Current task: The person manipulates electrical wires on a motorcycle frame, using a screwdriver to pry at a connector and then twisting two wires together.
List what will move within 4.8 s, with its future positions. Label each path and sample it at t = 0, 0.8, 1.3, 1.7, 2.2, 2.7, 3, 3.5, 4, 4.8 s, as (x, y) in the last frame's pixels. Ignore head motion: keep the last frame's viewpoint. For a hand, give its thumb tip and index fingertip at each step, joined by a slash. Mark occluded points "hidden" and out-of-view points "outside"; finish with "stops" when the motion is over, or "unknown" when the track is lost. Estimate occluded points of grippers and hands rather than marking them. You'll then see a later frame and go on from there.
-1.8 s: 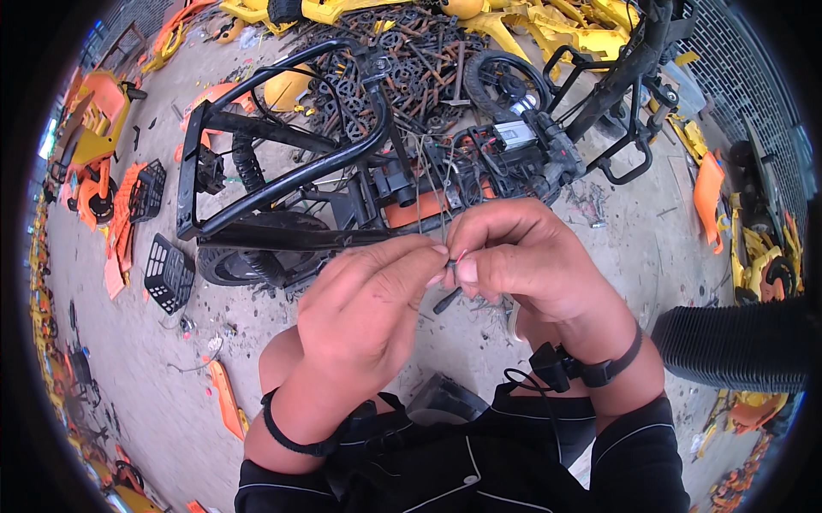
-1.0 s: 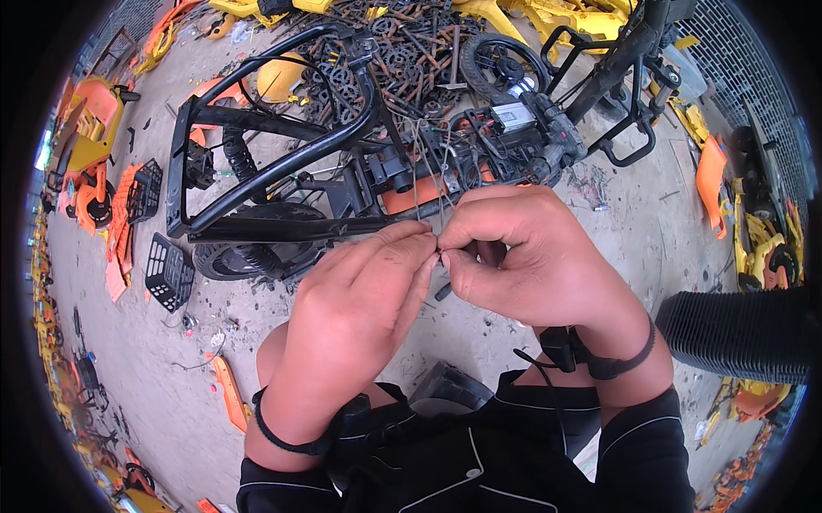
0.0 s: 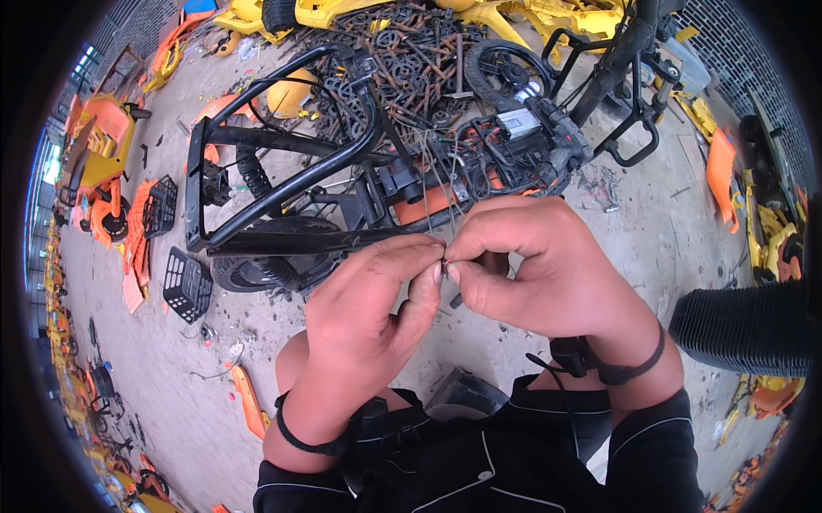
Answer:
short dark cable with white connector: (444, 264) (451, 262) (433, 244) (418, 229) (412, 229) (415, 233) (417, 242) (442, 296) (445, 320) (413, 267)
left hand: (438, 272)/(433, 254) (448, 268)/(440, 255) (427, 248)/(419, 238) (410, 237)/(401, 220) (406, 241)/(403, 229) (412, 241)/(409, 232) (415, 248)/(412, 237) (433, 277)/(418, 267) (421, 298)/(416, 289) (403, 273)/(403, 249)
right hand: (462, 274)/(462, 271) (464, 268)/(469, 265) (450, 265)/(448, 234) (420, 251)/(433, 232) (426, 249)/(430, 237) (428, 251)/(429, 240) (431, 257)/(429, 254) (433, 280)/(432, 291) (430, 299)/(427, 317) (414, 267)/(418, 280)

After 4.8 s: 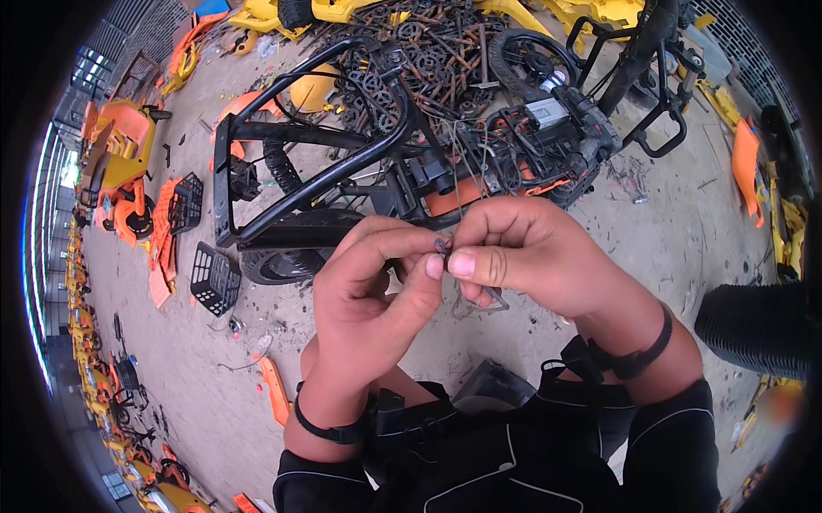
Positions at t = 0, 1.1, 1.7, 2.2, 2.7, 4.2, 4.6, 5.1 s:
short dark cable with white connector: (450, 260) hidden hidden (386, 286) (405, 296) (524, 399) (414, 324) (385, 277)
left hand: (439, 266)/(439, 242) (394, 251)/(387, 252) (399, 265)/(393, 264) (391, 285)/(375, 287) (414, 303)/(399, 298) (501, 411)/(469, 400) (416, 332)/(402, 318) (378, 278)/(376, 282)
right hand: (452, 260)/(454, 273) (436, 283)/(443, 271) (443, 299)/(451, 280) (432, 308)/(442, 291) (450, 319)/(450, 304) (489, 400)/(497, 418) (434, 343)/(438, 334) (439, 312)/(448, 293)

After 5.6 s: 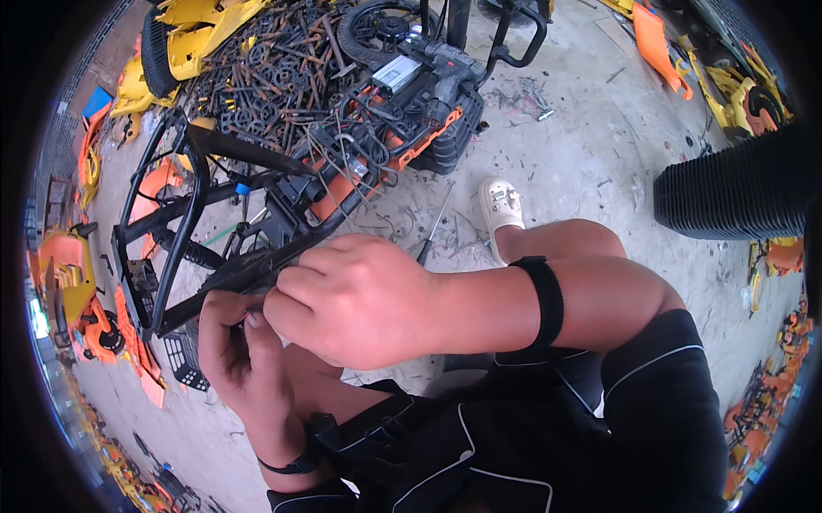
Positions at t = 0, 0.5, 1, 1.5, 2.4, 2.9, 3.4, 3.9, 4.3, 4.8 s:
short dark cable with white connector: (256, 309) (308, 361) (279, 275) (312, 309) (277, 298) (260, 292) (260, 265) (251, 268) (256, 267) (255, 257)
left hand: (260, 316)/(258, 317) (298, 370)/(297, 358) (281, 286)/(274, 281) (305, 315)/(293, 305) (339, 356)/(326, 362) (257, 303)/(253, 294) (251, 280)/(250, 268) (245, 279)/(239, 264) (249, 275)/(247, 264) (244, 267)/(242, 256)
right hand: (310, 330)/(303, 314) (346, 379)/(343, 368) (304, 282)/(319, 269) (317, 321)/(339, 315) (347, 335)/(369, 350) (270, 302)/(279, 290) (287, 270)/(279, 257) (279, 270)/(273, 260) (281, 271)/(288, 264) (277, 271)/(280, 255)

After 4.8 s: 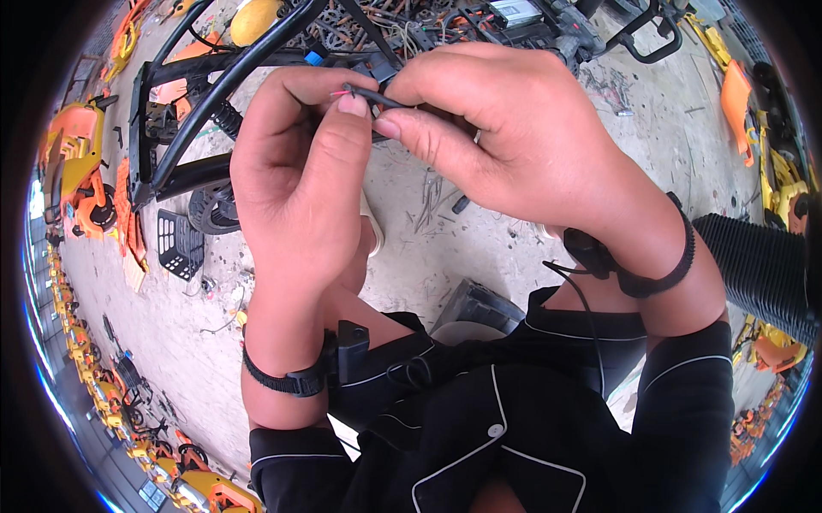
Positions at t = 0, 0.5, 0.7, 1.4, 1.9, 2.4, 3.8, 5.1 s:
short dark cable with white connector: (378, 99) (388, 94) (385, 97) (463, 168) (480, 186) (492, 226) (393, 218) (391, 300)
left hand: (356, 105)/(361, 89) (367, 101)/(374, 87) (363, 101)/(373, 90) (359, 134)/(363, 117) (358, 174)/(353, 155) (402, 239)/(384, 238) (351, 231)/(324, 219) (377, 289)/(366, 285)
right hand: (398, 130)/(411, 111) (402, 128)/(418, 108) (403, 124)/(420, 108) (391, 124)/(394, 172) (392, 160)/(425, 222) (398, 221)/(461, 272) (398, 257)/(394, 210) (394, 274)/(405, 318)

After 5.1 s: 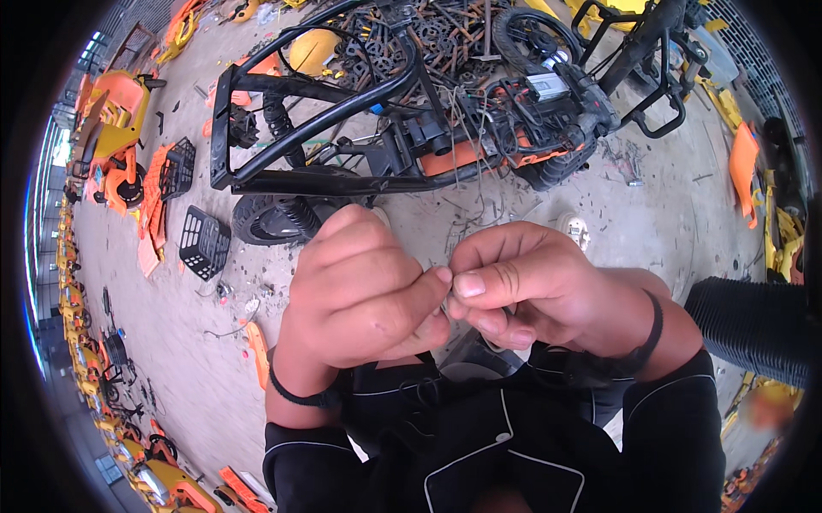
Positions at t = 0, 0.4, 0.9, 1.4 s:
short dark cable with white connector: (452, 295) (449, 231) (448, 219) (468, 212)
left hand: (439, 291)/(440, 282) (443, 243)/(447, 223) (441, 229)/(449, 206) (442, 217)/(440, 209)
right hand: (461, 275)/(459, 309) (466, 227)/(458, 256) (461, 237)/(460, 224) (465, 225)/(464, 194)

